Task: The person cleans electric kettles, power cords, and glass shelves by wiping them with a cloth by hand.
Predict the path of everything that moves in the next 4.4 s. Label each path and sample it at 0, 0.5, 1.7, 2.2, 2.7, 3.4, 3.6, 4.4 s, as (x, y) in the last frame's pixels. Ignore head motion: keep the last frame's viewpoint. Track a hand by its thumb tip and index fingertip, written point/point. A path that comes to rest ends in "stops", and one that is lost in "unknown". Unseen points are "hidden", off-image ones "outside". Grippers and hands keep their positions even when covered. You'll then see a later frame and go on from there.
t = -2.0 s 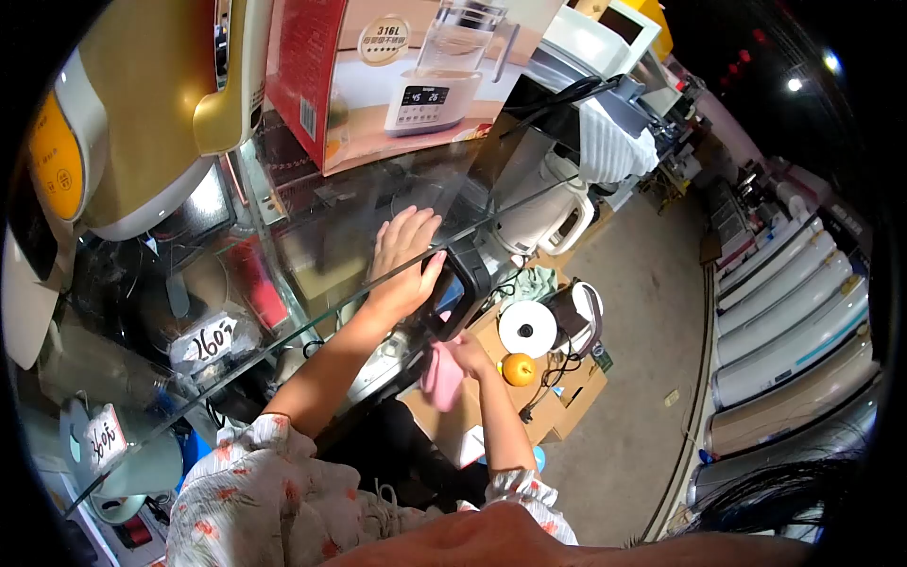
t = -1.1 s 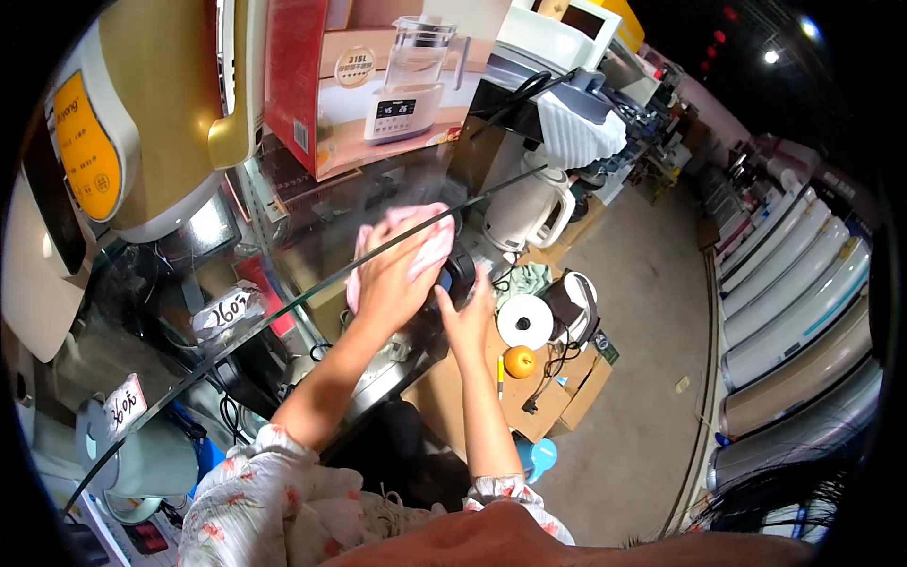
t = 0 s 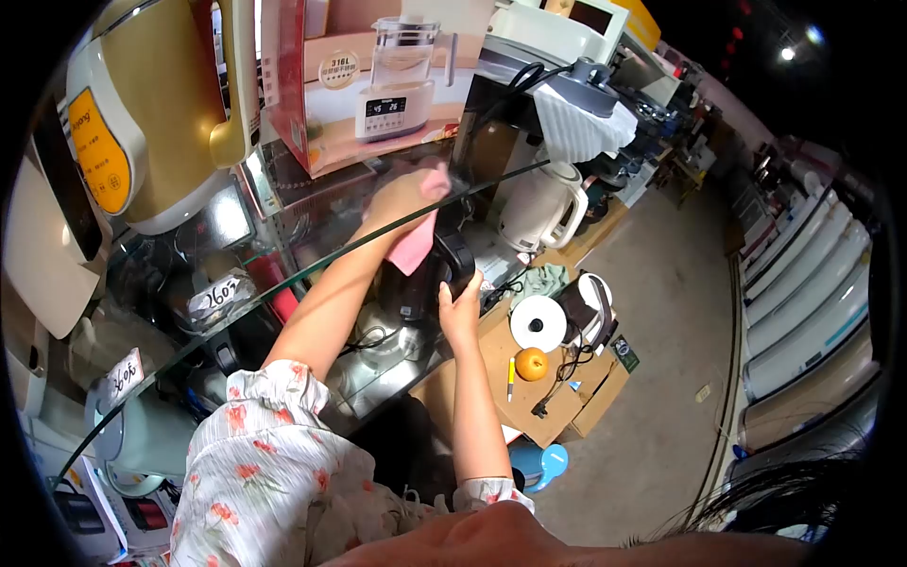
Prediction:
pink cloth: (419, 227) (422, 265) (416, 232) (424, 254) (370, 269) (382, 286) (390, 241) (416, 322)
dark brown kettle with black handle: (421, 272) (440, 262) (432, 263) (450, 263) (439, 268) (438, 254) stops
left hand: (444, 194)/(439, 184) (433, 253)/(434, 224) (421, 230)/(418, 208) (438, 225)/(429, 204) (380, 265)/(364, 243) (367, 267)/(377, 263) (365, 207)/(381, 215) (415, 325)/(405, 316)
right hand: (443, 285)/(471, 266) (445, 287)/(469, 265) (445, 285)/(470, 267) (446, 286)/(474, 262) (461, 277)/(493, 253) (453, 281)/(482, 257) stops

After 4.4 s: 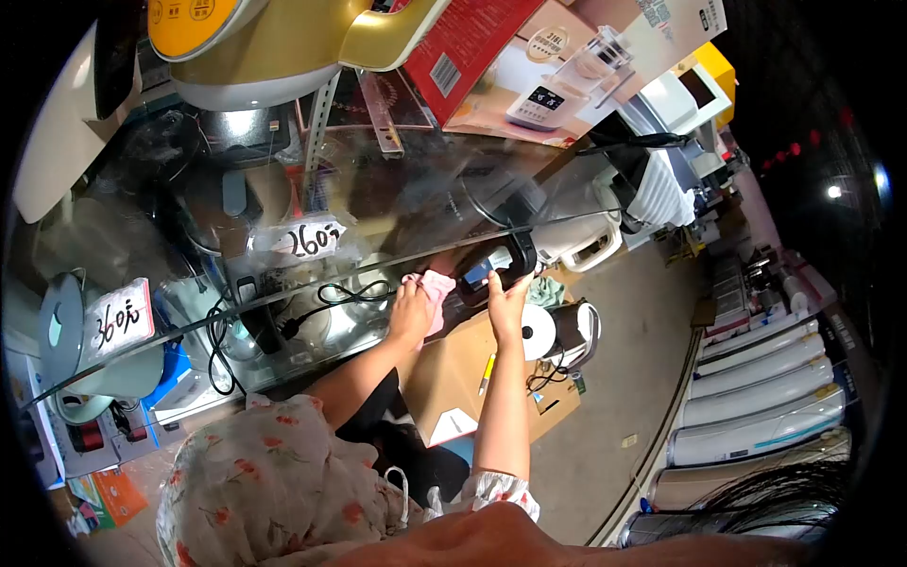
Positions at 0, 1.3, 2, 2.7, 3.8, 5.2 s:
pink cloth: (432, 298) (429, 232) (432, 354) (531, 301) (456, 302) (535, 260)
left hand: (431, 300)/(423, 288) (439, 188)/(447, 184) (428, 349)/(429, 323) (462, 256)/(474, 205) stops
right hand: (491, 275)/(523, 258) (513, 285)/(523, 272) (456, 358)/(452, 326) (525, 311)/(554, 293) (489, 288)/(489, 271) (528, 255)/(547, 245)

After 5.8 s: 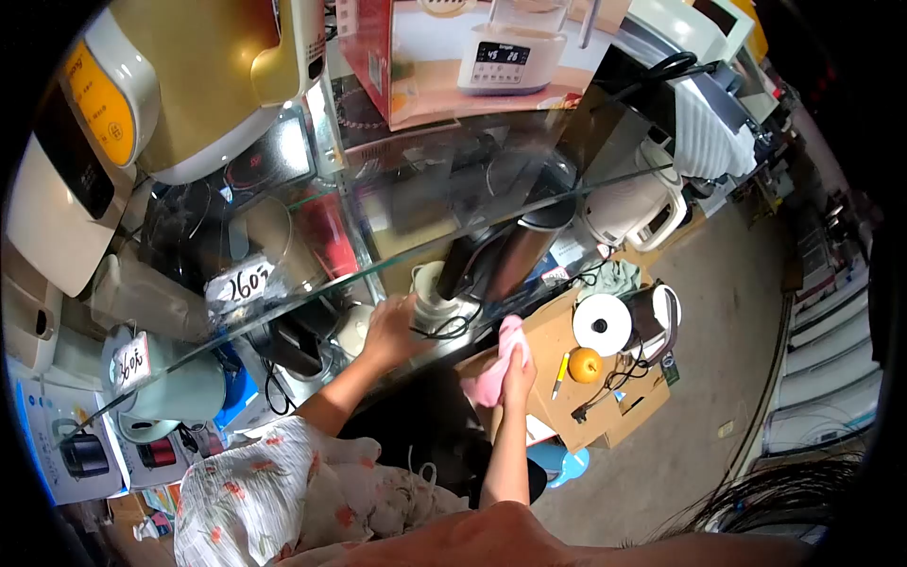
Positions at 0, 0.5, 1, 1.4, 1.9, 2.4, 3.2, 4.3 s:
pink cloth: (497, 363) (436, 406) (428, 362) (400, 358) (411, 349) (464, 278) (498, 236) (554, 244)
dark brown kettle with black handle: (513, 234) (513, 234) (514, 234) (463, 218) (402, 192) (361, 189) stops
black power cord: (442, 327) (435, 318) (400, 306) (363, 292) (363, 292) (363, 292) hidden hidden
left hand: (429, 338)/(414, 293) (400, 319)/(396, 315) (470, 281)/(468, 265) (446, 282)/(436, 273) (406, 235)/(391, 228) (466, 285)/(460, 258) (518, 240)/(513, 209) (571, 252)/(573, 231)
right hand: (517, 343)/(515, 338) (446, 377)/(450, 361) (426, 322)/(455, 315) (402, 300)/(385, 294) (420, 318)/(415, 308) (514, 311)/(499, 291) (513, 369)/(508, 362) (505, 368)/(502, 361)

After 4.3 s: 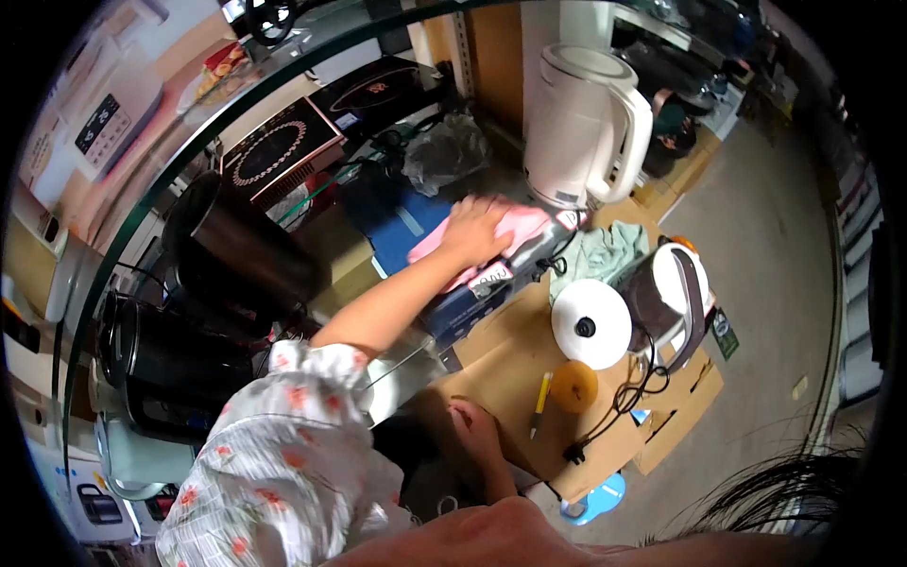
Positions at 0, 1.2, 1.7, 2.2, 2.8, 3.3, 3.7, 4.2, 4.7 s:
pink cloth: (493, 231) (404, 280) (404, 280) (404, 280) (404, 280) (404, 280) (404, 280) (390, 271) (401, 203)
plastic-wrapped round kettle base: (445, 152) (454, 135) (407, 123) (419, 178) (427, 199) (390, 162) (354, 197) (344, 196) (344, 196)
left hand: (509, 236)/(507, 205) (425, 149)/(426, 148) (362, 124)/(356, 121) (363, 189)/(372, 186) (398, 191)/(374, 193) (356, 136)/(346, 131) (317, 185)/(303, 186) (393, 235)/(383, 212) (402, 219)/(405, 202)

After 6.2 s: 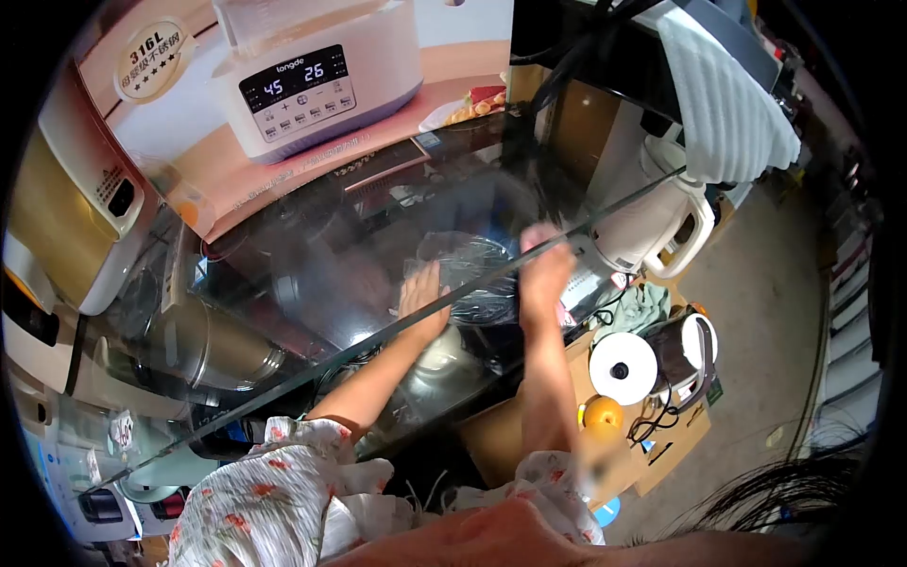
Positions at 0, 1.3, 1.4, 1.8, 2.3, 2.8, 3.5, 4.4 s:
pink cloth: (544, 255) (535, 362) (508, 329) (495, 290) (506, 262) (559, 284) (508, 234) (449, 300)
plastic-wrapped round kettle base: (471, 276) (482, 292) (467, 293) (468, 294) (472, 299) (481, 291) (470, 288) (489, 290)
left hand: (445, 292)/(434, 263) (438, 297)/(428, 296) (434, 294)/(429, 289) (431, 301)/(432, 283) (431, 306)/(432, 291) (436, 308)/(432, 288) (442, 311)/(436, 285) (464, 297)/(463, 273)
right hand: (534, 242)/(533, 239) (539, 360)/(568, 345) (504, 331)/(525, 308) (501, 310)/(493, 293) (498, 281)/(495, 259) (558, 257)/(562, 246) (487, 237)/(490, 226) (491, 301)/(497, 274)

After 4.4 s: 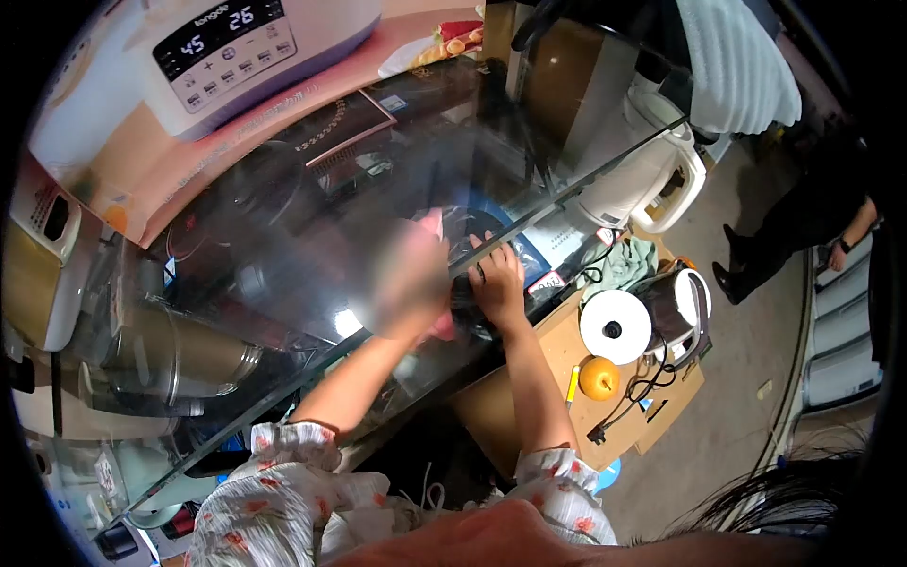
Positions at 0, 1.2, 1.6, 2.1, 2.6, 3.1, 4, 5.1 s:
pink cloth: (428, 269) (412, 310) (447, 279) (435, 267) (433, 273) (436, 314) (418, 379) (452, 375)
plastic-wrapped round kettle base: (471, 255) (457, 260) (469, 260) (467, 255) (465, 249) (468, 260) (444, 268) (444, 268)
left hand: (444, 265)/(441, 239) (409, 283)/(399, 256) (462, 219)/(461, 207) (421, 212)/(413, 203) (417, 216)/(411, 211) (428, 287)/(421, 264) (431, 374)/(437, 336) (458, 348)/(461, 309)

